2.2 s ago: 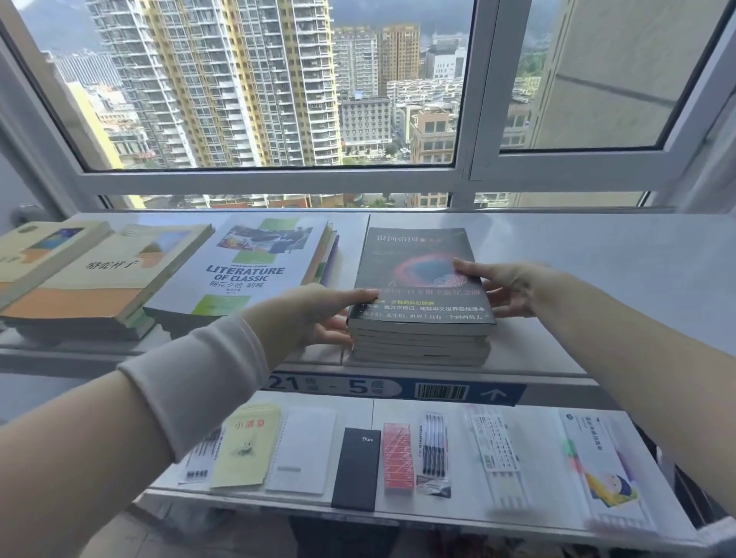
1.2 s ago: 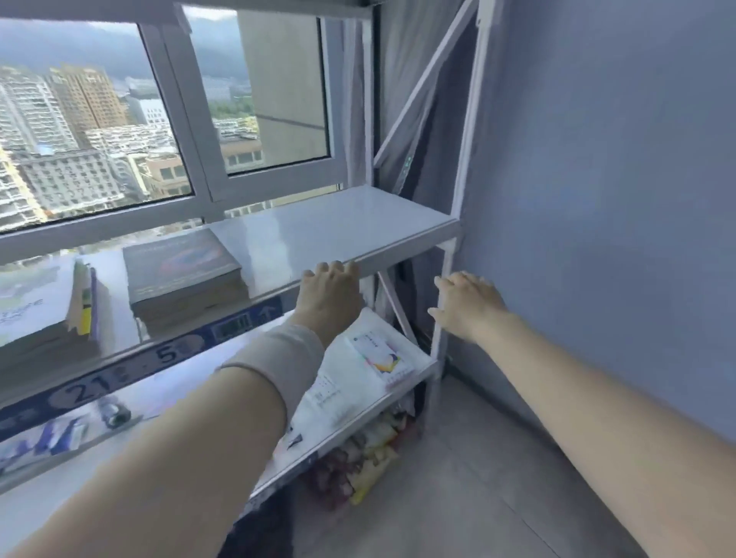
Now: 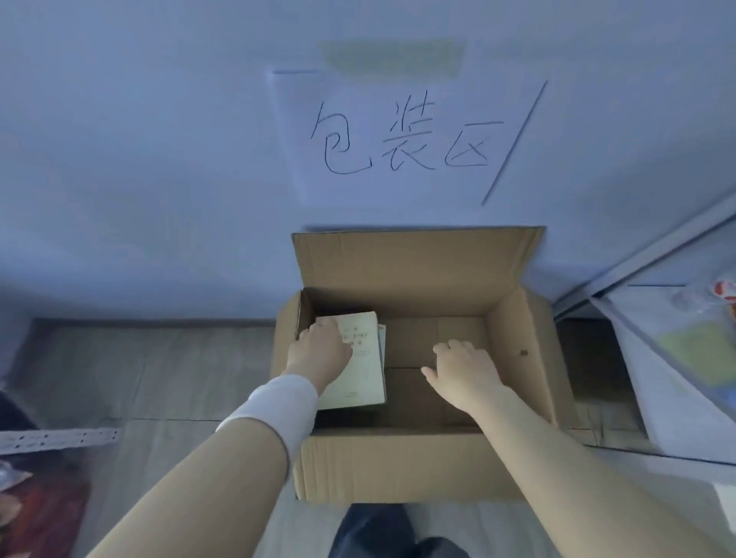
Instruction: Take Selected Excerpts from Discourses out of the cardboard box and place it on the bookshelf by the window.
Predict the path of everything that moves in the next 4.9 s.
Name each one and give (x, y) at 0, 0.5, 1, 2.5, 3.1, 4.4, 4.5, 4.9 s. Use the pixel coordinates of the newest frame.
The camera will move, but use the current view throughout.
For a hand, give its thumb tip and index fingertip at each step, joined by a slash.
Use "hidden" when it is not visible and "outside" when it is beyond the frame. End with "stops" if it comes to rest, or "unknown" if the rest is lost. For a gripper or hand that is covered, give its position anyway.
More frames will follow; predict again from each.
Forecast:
stack of books with cream Selected Excerpts cover: (352, 362) (348, 364) (350, 366) outside hidden hidden hidden hidden
left hand: (341, 341)/(333, 329) (335, 353)/(326, 362) (342, 354)/(328, 360) outside unknown
right hand: (423, 362)/(436, 347) (366, 374)/(376, 372) (373, 379)/(380, 376) outside unknown

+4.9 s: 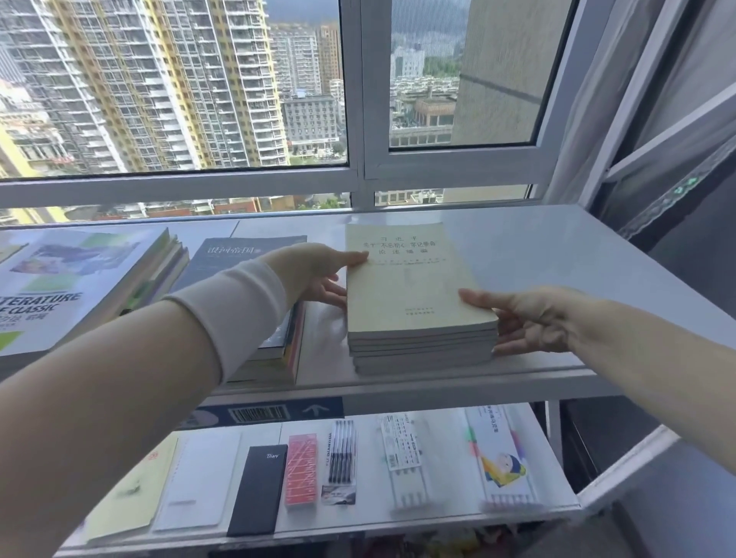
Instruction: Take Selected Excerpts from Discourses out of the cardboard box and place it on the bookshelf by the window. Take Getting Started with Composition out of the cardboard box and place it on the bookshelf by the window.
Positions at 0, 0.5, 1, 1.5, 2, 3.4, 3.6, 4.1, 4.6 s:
left hand: (376, 259)/(347, 273) (372, 258)/(346, 268) (710, 508)/(676, 442) unknown
right hand: (454, 299)/(472, 321) (462, 287)/(489, 317) outside unknown

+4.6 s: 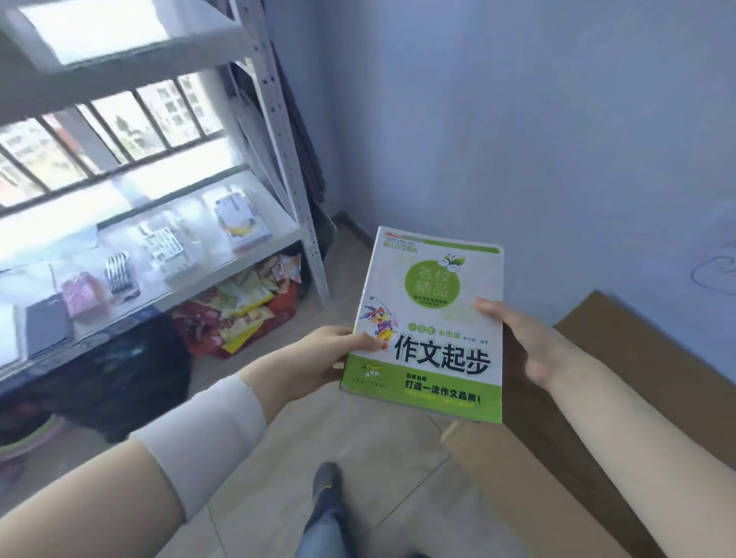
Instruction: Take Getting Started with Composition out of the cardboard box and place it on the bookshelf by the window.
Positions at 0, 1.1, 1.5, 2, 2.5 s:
stack of books with green and white composition cover: (429, 321) outside outside outside outside
left hand: (378, 350)/(386, 348) outside (104, 29)/(77, 10) outside/(83, 6) (88, 4)/(91, 38)
right hand: (469, 301)/(459, 314) outside outside outside outside

